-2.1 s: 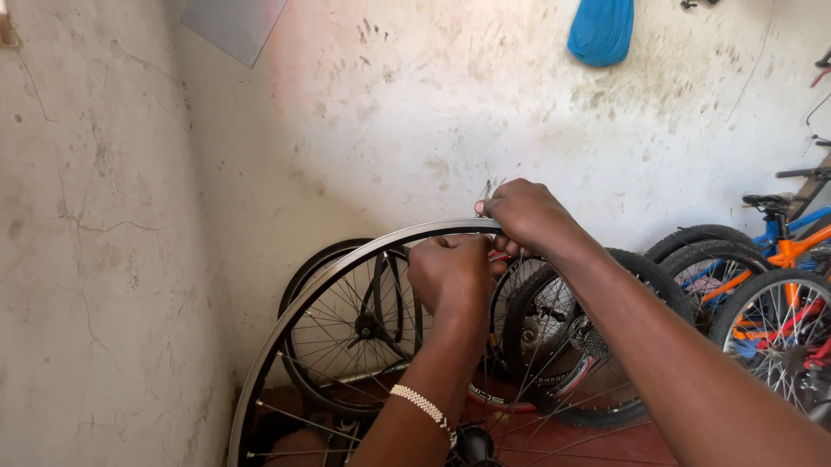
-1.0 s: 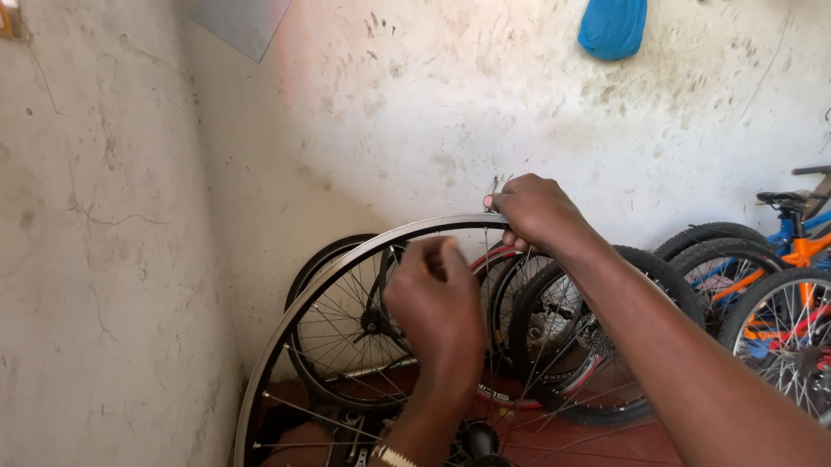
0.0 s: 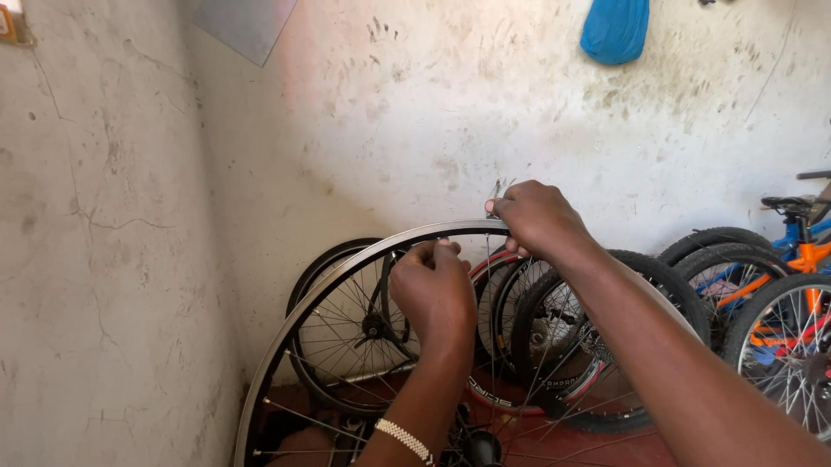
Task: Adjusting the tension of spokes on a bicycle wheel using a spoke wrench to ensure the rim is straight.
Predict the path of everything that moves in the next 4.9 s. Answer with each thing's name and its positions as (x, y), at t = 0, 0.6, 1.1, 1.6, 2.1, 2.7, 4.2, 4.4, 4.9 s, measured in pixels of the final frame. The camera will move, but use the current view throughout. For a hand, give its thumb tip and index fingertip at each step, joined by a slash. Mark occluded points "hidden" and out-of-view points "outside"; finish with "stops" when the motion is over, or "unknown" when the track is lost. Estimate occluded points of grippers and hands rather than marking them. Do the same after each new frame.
round spoke wrench: (493, 209) (495, 207) (508, 199) (496, 205) (473, 212) (469, 208) (479, 208) stops
left hand: (441, 249)/(446, 247) (459, 263)/(440, 253) (533, 259)/(536, 262) (473, 254)/(494, 243) (465, 253)/(473, 247) (454, 249)/(461, 248) (464, 248)/(471, 252) stops
right hand: (498, 206)/(501, 221) (501, 204)/(504, 216) (510, 184)/(507, 204) (502, 196)/(505, 219) (475, 203)/(487, 226) (470, 199)/(483, 223) (480, 200)/(491, 226) (481, 201)/(490, 225) (481, 200)/(491, 219)

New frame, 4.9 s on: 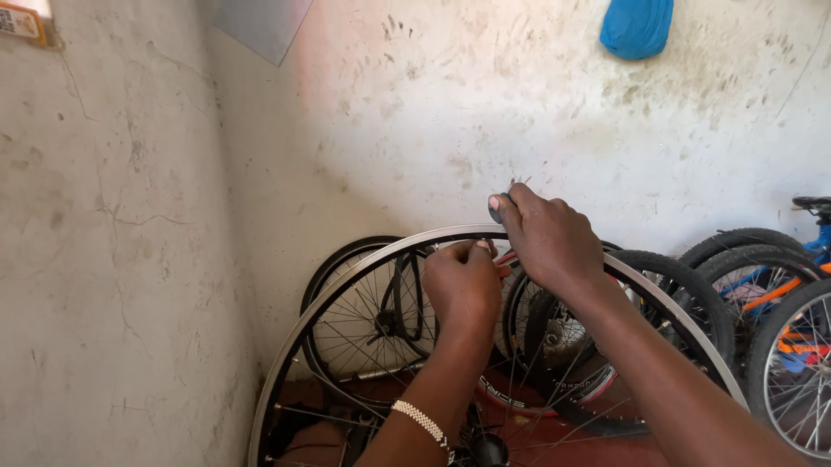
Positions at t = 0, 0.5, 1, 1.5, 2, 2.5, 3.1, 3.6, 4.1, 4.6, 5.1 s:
bare bicycle wheel with silver and black rim: (488, 450) (488, 442) (492, 447) (489, 445) (498, 447) (505, 457) (505, 455) (503, 453) (499, 457) (496, 450) (502, 429)
round spoke wrench: (500, 208) (503, 209) (503, 211) (503, 209) (512, 206) (532, 202) (510, 207) (510, 205) (507, 209) (511, 208) (525, 250)
left hand: (484, 249)/(493, 253) (488, 253)/(488, 255) (481, 251)/(486, 249) (488, 256)/(487, 252) (533, 274)/(531, 253) (515, 238)/(525, 236) (489, 242)/(505, 242) (498, 243)/(504, 244) (495, 249)/(494, 248) (489, 205)/(478, 215) (494, 211)/(488, 223)
right hand: (501, 200)/(510, 218) (504, 199)/(517, 224) (505, 200)/(519, 226) (504, 200)/(519, 223) (513, 198)/(521, 225) (541, 190)/(542, 212) (513, 197)/(526, 223) (512, 196)/(527, 221) (514, 195)/(522, 226) (513, 200)/(519, 223) (526, 264)/(530, 255)

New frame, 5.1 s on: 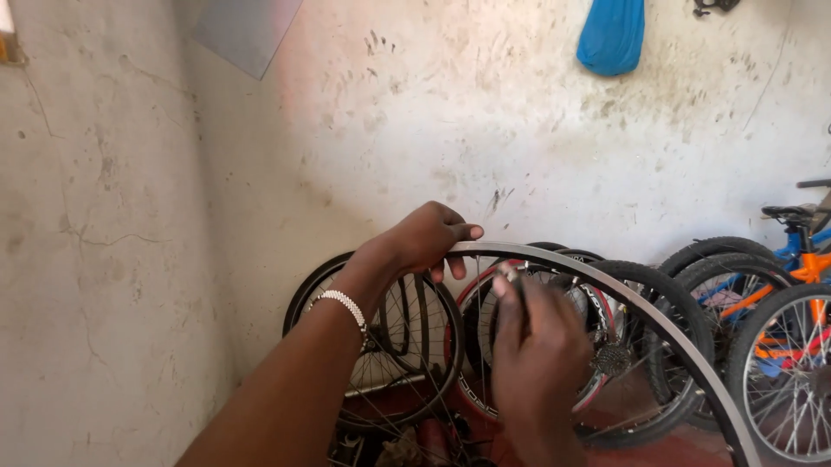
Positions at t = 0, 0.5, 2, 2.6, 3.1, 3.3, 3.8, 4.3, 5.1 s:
round spoke wrench: (508, 275) (484, 284) (487, 275) stops
left hand: (477, 234)/(472, 245) (484, 236)/(478, 248) (487, 234)/(478, 261) (488, 234)/(476, 261) (488, 235)/(470, 270) (488, 234)/(466, 272) (487, 235)/(472, 262) (487, 237)/(468, 271) (478, 238)/(482, 244)
right hand: (509, 289)/(513, 279) (493, 294)/(474, 288) (482, 284)/(489, 276) (497, 279)/(479, 279) (525, 268)/(475, 283) (457, 286)/(472, 290) (495, 276)/(512, 275) (471, 279)/(483, 273) (464, 278)/(485, 280)

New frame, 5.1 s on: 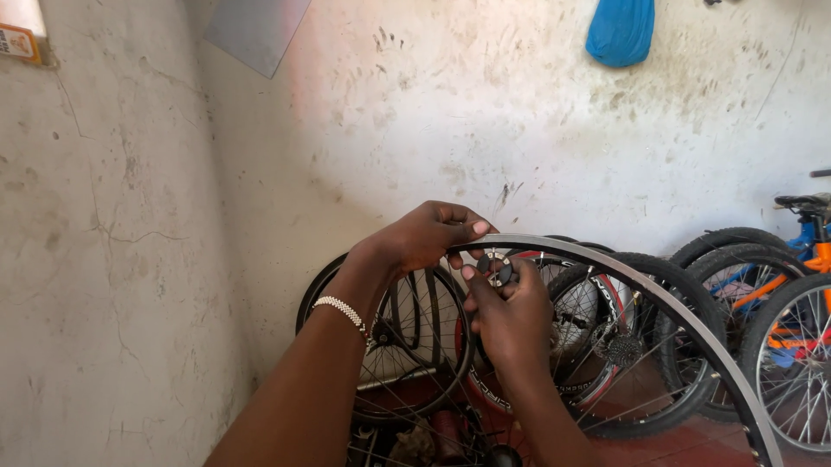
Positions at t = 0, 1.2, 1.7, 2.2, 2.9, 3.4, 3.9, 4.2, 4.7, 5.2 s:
left hand: (484, 228)/(487, 233) (489, 320)/(474, 213) (487, 325)/(472, 225) (467, 223)/(468, 245) (488, 238)/(470, 262) (475, 242)/(466, 263) (479, 261)/(462, 274) (468, 268)/(468, 267) (453, 263)/(470, 260) (468, 255)/(467, 257)
right hand: (470, 268)/(491, 269) (499, 265)/(488, 257) (518, 264)/(489, 272) (477, 268)/(464, 292) (507, 267)/(479, 273) (467, 275)/(488, 278) (479, 276)/(482, 276) (468, 282)/(493, 267) (464, 291)/(500, 266) (491, 278)/(497, 270)

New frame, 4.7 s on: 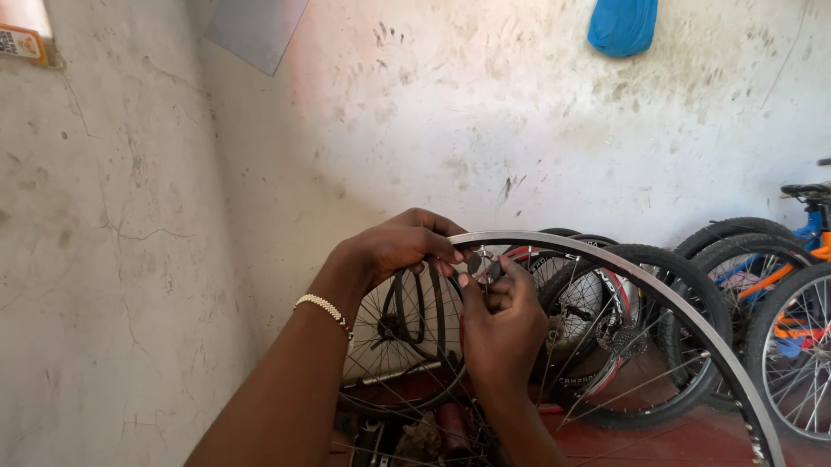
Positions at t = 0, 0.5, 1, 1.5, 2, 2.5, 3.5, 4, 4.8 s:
left hand: (452, 257)/(469, 254) (466, 249)/(466, 252) (463, 242)/(474, 240) stops
right hand: (463, 285)/(498, 260) (490, 272)/(496, 264) (497, 264)/(498, 258) (500, 261)/(504, 257) (463, 268)/(487, 271) (466, 275)/(487, 272) (482, 269)/(486, 277) (463, 268)/(473, 285) (470, 270)/(501, 269)

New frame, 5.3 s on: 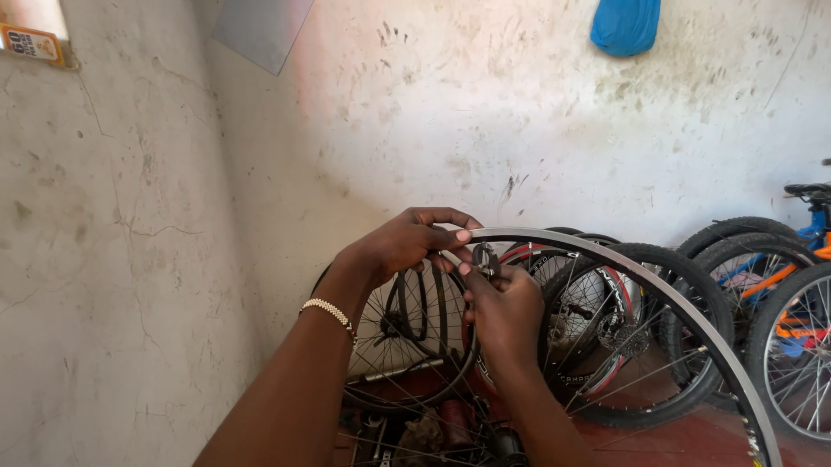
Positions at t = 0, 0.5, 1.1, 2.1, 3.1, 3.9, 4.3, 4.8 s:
left hand: (469, 236)/(478, 229) (468, 236)/(478, 234) (468, 238)/(477, 236) (465, 236)/(474, 229) (463, 240)/(474, 230) (460, 241)/(472, 229) (464, 239)/(472, 227) (451, 232)/(444, 240)
right hand: (466, 269)/(478, 275) (474, 265)/(500, 271) (468, 274)/(486, 270) (469, 264)/(488, 262) (486, 271)/(479, 288) (471, 266)/(505, 265) (476, 263)/(480, 269) (486, 266)/(497, 253)

